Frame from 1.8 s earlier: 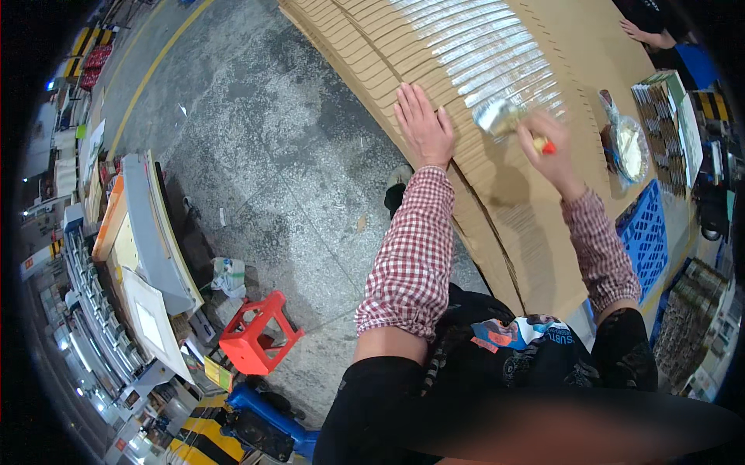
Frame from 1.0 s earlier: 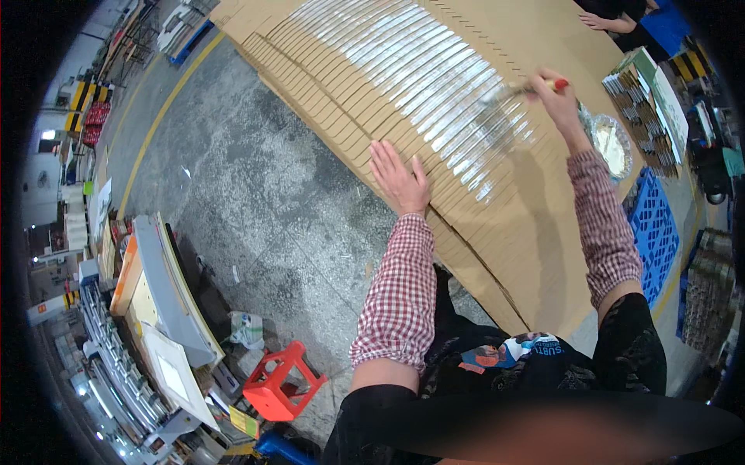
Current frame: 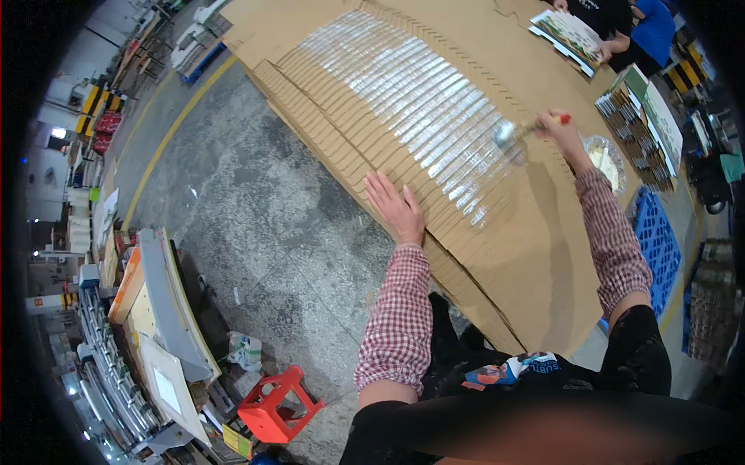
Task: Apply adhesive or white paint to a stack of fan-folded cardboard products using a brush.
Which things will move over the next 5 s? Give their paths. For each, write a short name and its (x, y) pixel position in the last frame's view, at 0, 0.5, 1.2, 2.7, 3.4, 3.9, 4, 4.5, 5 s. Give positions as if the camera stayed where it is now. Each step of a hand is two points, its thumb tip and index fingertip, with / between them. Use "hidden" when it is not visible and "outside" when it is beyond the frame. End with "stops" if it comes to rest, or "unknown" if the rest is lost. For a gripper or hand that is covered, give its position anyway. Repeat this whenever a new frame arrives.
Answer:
wooden paintbrush with red handle tip: (530, 127) (497, 113) (375, 56) (621, 171) (628, 175) (559, 218) (560, 239) (554, 194) (548, 212)
left hand: (407, 187)/(379, 173) (440, 216)/(411, 204) (449, 222)/(420, 207) unknown
right hand: (543, 113)/(543, 120) (505, 99)/(505, 108) (369, 49)/(381, 55) (636, 159)/(632, 163) (644, 173)/(640, 173) (581, 217)/(574, 218) (568, 234)/(567, 236) (564, 187)/(562, 189) (559, 205)/(559, 206)

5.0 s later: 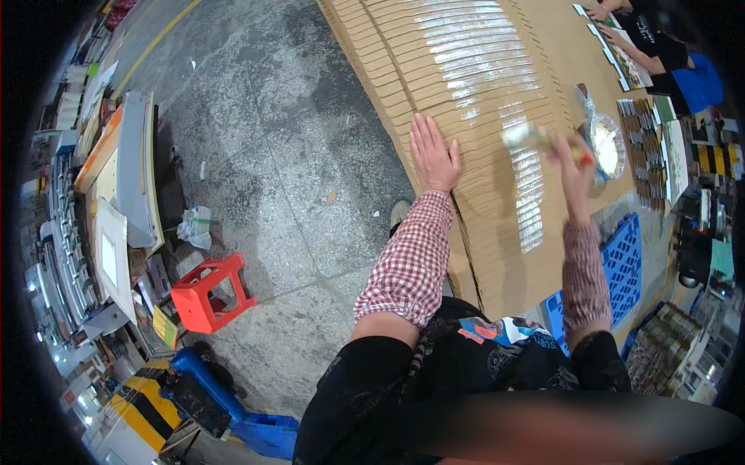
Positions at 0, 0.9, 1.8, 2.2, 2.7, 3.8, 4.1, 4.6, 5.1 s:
wooden paintbrush with red handle tip: (545, 143) (538, 143) (514, 140) (523, 205) (528, 238) (541, 195) (554, 94) (598, 196) (549, 76)
right hand: (558, 140)/(557, 142) (538, 116)/(544, 130) (519, 145)/(524, 147) (527, 197)/(531, 200) (532, 233)/(536, 234) (547, 165)/(547, 176) (566, 91)/(560, 93) (617, 203)/(607, 200) (559, 72)/(552, 76)

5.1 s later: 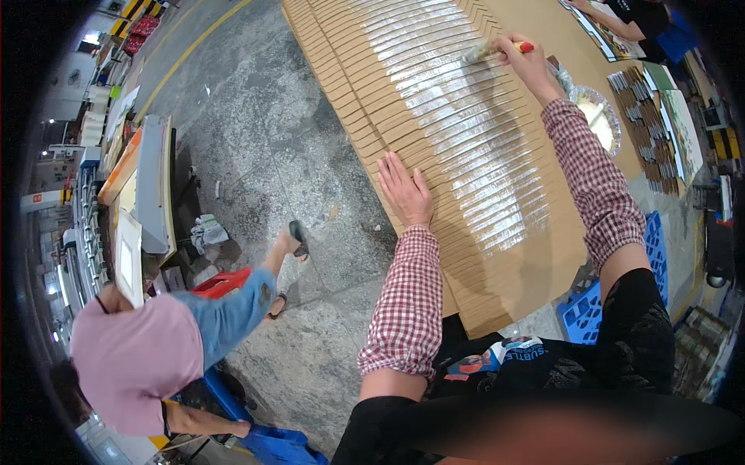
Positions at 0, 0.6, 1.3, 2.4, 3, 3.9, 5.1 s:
wooden paintbrush with red handle tip: (495, 50) (520, 82) (562, 158) (510, 49) (500, 42) (556, 160) (507, 219)
right hand: (502, 43)/(499, 50) (534, 69)/(529, 77) (572, 140)/(565, 148) (521, 35)/(516, 46) (513, 18)/(507, 29) (576, 154)/(568, 161) (504, 218)/(511, 222)

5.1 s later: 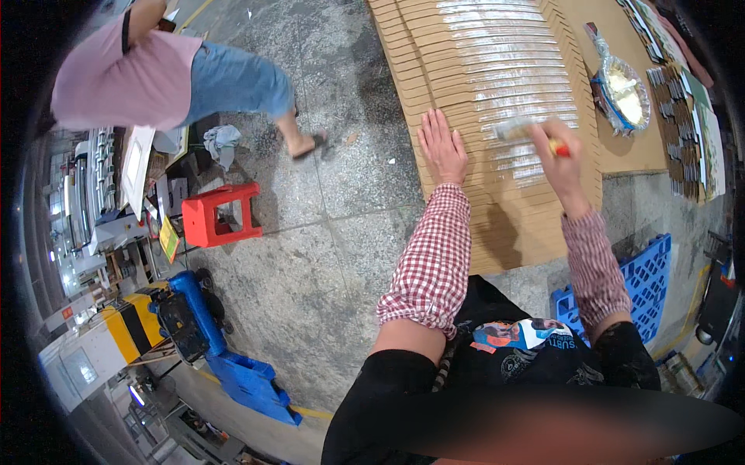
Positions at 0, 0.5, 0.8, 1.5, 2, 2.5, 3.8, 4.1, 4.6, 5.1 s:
wooden paintbrush with red handle tip: (531, 134) (524, 155) (524, 226) (519, 72) (554, 106) (504, 103) (632, 96) (632, 97) (602, 185) (548, 266)
right hand: (527, 130)/(534, 140) (517, 165)/(522, 165) (525, 228)/(528, 226) (526, 75)/(529, 84) (562, 93)/(559, 109) (507, 87)/(517, 98) (643, 88)/(642, 94) (647, 93)/(644, 94) (619, 193)/(615, 191) (548, 272)/(553, 270)

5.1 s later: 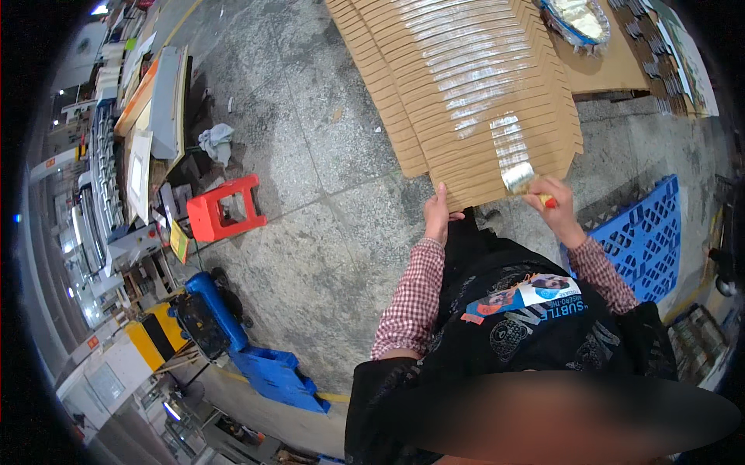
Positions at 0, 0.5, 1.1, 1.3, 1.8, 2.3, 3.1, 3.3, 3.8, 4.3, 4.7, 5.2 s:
wooden paintbrush with red handle tip: (529, 186) (521, 190) (500, 145) (487, 151) (497, 185) (515, 216) (549, 158) (538, 92) (571, 79) (552, 93) (554, 82) (566, 123)
left hand: (441, 183)/(455, 195) (442, 181)/(455, 189) (447, 174)/(459, 186) (448, 173)/(461, 183) (452, 172)/(461, 181) (449, 169)/(459, 178) (448, 175)/(457, 184) (445, 175)/(452, 180) (446, 178)/(449, 184) stops
right hand: (529, 192)/(536, 190) (520, 183)/(523, 183) (501, 147)/(505, 146) (492, 157)/(496, 154) (499, 196)/(507, 189) (517, 221)/(524, 218) (554, 143)/(556, 154) (551, 98)/(549, 104) (595, 83)/(583, 78) (559, 88)/(561, 97) (561, 81)/(564, 85) (573, 123)/(577, 129)

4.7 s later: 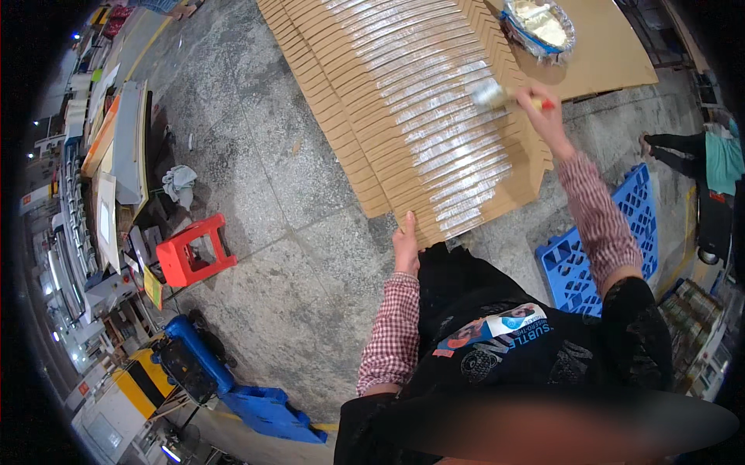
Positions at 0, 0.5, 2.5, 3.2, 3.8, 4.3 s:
wooden paintbrush with red handle tip: (512, 99) (527, 141) (520, 224) (516, 111) (505, 67) (491, 121)
right hand: (519, 96)/(524, 100) (535, 140)/(540, 145) (520, 218)/(527, 222) (525, 99)/(524, 104) (521, 63)/(520, 69) (492, 98)/(498, 100)

